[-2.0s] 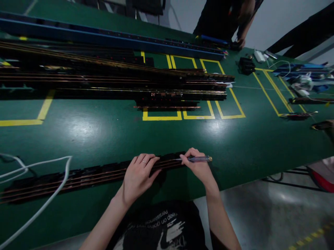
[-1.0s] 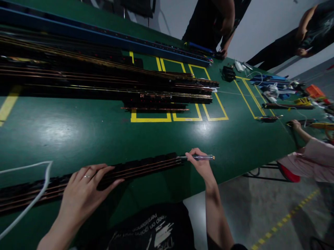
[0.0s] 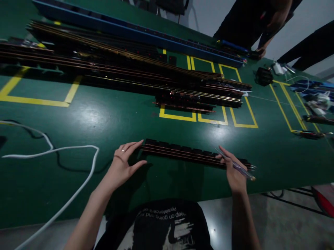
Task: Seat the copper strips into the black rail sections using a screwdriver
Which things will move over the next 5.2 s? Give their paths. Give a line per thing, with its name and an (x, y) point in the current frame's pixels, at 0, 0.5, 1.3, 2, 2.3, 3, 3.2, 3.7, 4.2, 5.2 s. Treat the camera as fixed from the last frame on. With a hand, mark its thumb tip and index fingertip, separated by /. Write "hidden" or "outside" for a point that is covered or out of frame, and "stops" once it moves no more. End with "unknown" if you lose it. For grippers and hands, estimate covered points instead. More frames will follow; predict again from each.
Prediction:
clear-handled screwdriver: (239, 167) (170, 161) (178, 162) (183, 160) (190, 161) (197, 158) (202, 159) (202, 160) (211, 159) (219, 158)
black rail with copper strips: (197, 154) (193, 156) (195, 155) (187, 156) (179, 158) (171, 158) (170, 156) (158, 158) (146, 157) (139, 156)
left hand: (143, 159)/(142, 141) (146, 162)/(144, 152) (158, 163)/(162, 151) (157, 162)/(164, 152) (151, 163)/(155, 152) (160, 165)/(159, 150) (163, 160)/(166, 153) (168, 161)/(170, 150) (162, 161)/(164, 148) (160, 159)/(162, 150)
right hand: (225, 155)/(220, 146) (153, 156)/(157, 161) (162, 154)/(168, 163) (168, 154)/(172, 163) (174, 153)/(178, 163) (184, 149)/(187, 160) (188, 151)/(191, 160) (191, 152)/(193, 161) (197, 150)/(199, 160) (203, 150)/(205, 159)

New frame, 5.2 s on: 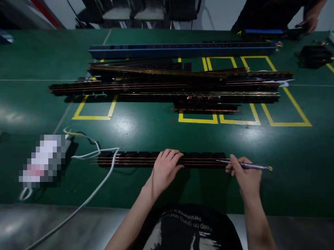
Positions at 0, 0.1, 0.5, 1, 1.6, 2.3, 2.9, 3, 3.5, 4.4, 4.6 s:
clear-handled screwdriver: (248, 165) (244, 165) (242, 167) (239, 170) (235, 168) (193, 174) (197, 168) (207, 167) (215, 166) (206, 169) (216, 162)
black rail with copper strips: (162, 160) (158, 159) (158, 159) (153, 158) (201, 158) (221, 160) (222, 160) (216, 159) (218, 158) (202, 158) (197, 154)
left hand: (181, 164)/(183, 155) (180, 164)/(182, 153) (186, 164)/(188, 154) (159, 161)/(164, 151) (147, 163)/(146, 149) (171, 167)/(172, 157) (169, 165)/(170, 156) (167, 164)/(167, 154) (183, 163)/(189, 155) (180, 160)/(180, 153) (178, 159)/(176, 150)

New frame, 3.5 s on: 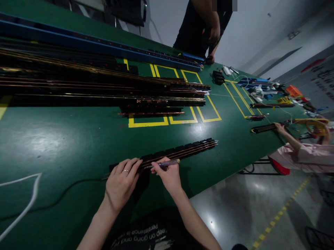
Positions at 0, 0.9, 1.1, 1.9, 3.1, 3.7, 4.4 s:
clear-handled screwdriver: (166, 163) (159, 169) (167, 159) (165, 157) (173, 148) (172, 150) (180, 147)
black rail with copper strips: (170, 155) (156, 159) (151, 157) (148, 159) (119, 152) (104, 152) (103, 151)
left hand: (137, 170)/(143, 160) (133, 168)/(132, 160) (131, 168)/(127, 159) (141, 165)/(142, 153) (132, 154)/(135, 142) (136, 155)/(135, 142) (120, 153)/(117, 142)
right hand: (152, 163)/(153, 166) (148, 164)/(149, 168) (156, 155)/(158, 160) (155, 154)/(160, 157) (162, 146)/(166, 150) (161, 149)/(165, 152) (170, 148)/(175, 152)

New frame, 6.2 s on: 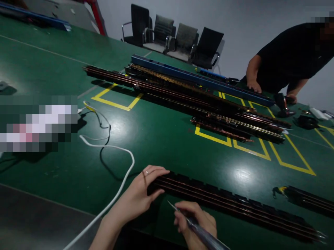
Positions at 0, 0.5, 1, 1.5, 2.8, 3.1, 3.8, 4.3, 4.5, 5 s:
clear-handled screwdriver: (201, 231) (190, 221) (220, 236) (237, 239) (249, 234) (256, 238) (270, 246) outside (276, 249) outside
black rail with copper strips: (230, 203) (223, 201) (226, 203) (236, 207) (223, 202) (212, 195) (201, 187) (171, 175) (165, 173) (164, 176)
left hand: (161, 189)/(169, 172) (166, 189)/(170, 173) (164, 188)/(170, 174) (197, 202)/(204, 184) (220, 212)/(212, 186) (210, 200)/(204, 184) (203, 194)/(204, 181) (195, 190)/(201, 179) (195, 190)/(197, 176) (193, 188)/(195, 175)
right hand: (178, 212)/(177, 211) (171, 202)/(170, 202) (197, 212)/(196, 211) (214, 217)/(212, 213) (237, 224)/(225, 214) unknown

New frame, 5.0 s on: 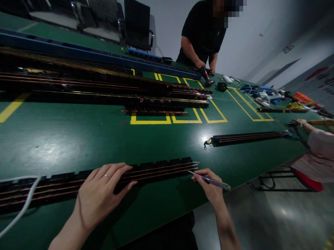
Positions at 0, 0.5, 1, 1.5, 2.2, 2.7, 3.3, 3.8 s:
clear-handled screwdriver: (212, 181) (223, 174) (173, 180) (177, 163) (164, 98) (152, 116) (161, 113) (165, 112)
black rail with copper strips: (107, 181) (108, 179) (102, 179) (156, 150) (150, 96) (140, 105) stops
long black rail with brass strips: (99, 72) (99, 72) (99, 72) (99, 72) (99, 72) (99, 72) (128, 81) (127, 81)
left hand: (132, 179)/(131, 166) (132, 180)/(131, 166) (127, 180)/(133, 166) (103, 176)/(112, 169) (114, 173)/(126, 168) (119, 165)/(130, 162) (127, 84)/(122, 70) (123, 79)/(115, 69)
right hand: (194, 172)/(195, 173) (209, 164)/(208, 164) (161, 178)/(162, 160) (168, 157)/(169, 147) (158, 93)/(158, 90) (148, 111)/(147, 105) (160, 107)/(159, 102) (163, 106)/(165, 98)

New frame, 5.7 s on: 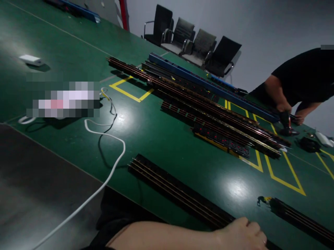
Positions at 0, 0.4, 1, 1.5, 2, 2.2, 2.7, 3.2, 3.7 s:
clear-handled screwdriver: hidden (240, 212) (154, 167) (176, 187) (192, 195) (196, 197) (203, 209) (216, 218) (224, 225)
long black rail with brass strips: (235, 226) (218, 216) (205, 214) (206, 213) (214, 220) (214, 221) (210, 222) (210, 222) (206, 221)
left hand: (263, 249)/(255, 248) (143, 156)/(144, 152) (137, 149)/(135, 159) (137, 149)/(133, 159) (136, 149)/(127, 163) (136, 150)/(126, 163) (134, 150)/(125, 163) (134, 150)/(125, 163) (126, 151)/(121, 158)

